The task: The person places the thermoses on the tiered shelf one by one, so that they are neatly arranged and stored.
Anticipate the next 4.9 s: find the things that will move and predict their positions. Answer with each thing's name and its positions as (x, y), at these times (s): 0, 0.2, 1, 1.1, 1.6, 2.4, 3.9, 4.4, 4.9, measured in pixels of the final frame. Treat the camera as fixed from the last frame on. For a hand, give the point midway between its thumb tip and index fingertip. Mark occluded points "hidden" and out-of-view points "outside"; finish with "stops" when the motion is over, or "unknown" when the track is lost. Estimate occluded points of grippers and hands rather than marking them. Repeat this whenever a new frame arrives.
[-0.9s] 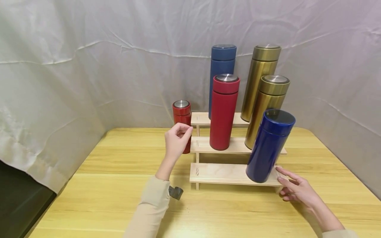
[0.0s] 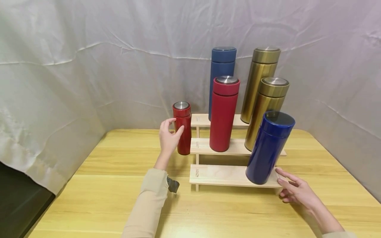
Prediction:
glossy red thermos with silver top: (183, 128) (183, 128) (183, 128) (183, 128) (182, 128) (181, 129) (174, 133) (176, 135) (181, 139)
left hand: (181, 122) (180, 119) (181, 116) (181, 116) (182, 117) (181, 117) (173, 119) (175, 121) (180, 124)

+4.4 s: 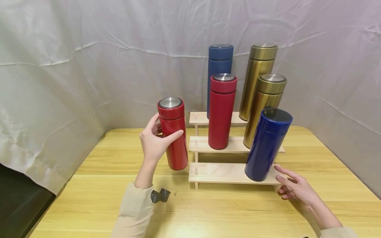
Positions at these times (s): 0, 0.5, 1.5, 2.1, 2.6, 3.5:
glossy red thermos with silver top: (174, 134) (178, 138) (202, 141) (215, 143) (223, 145) hidden
left hand: (173, 120) (177, 122) (202, 128) (217, 132) (225, 133) unknown

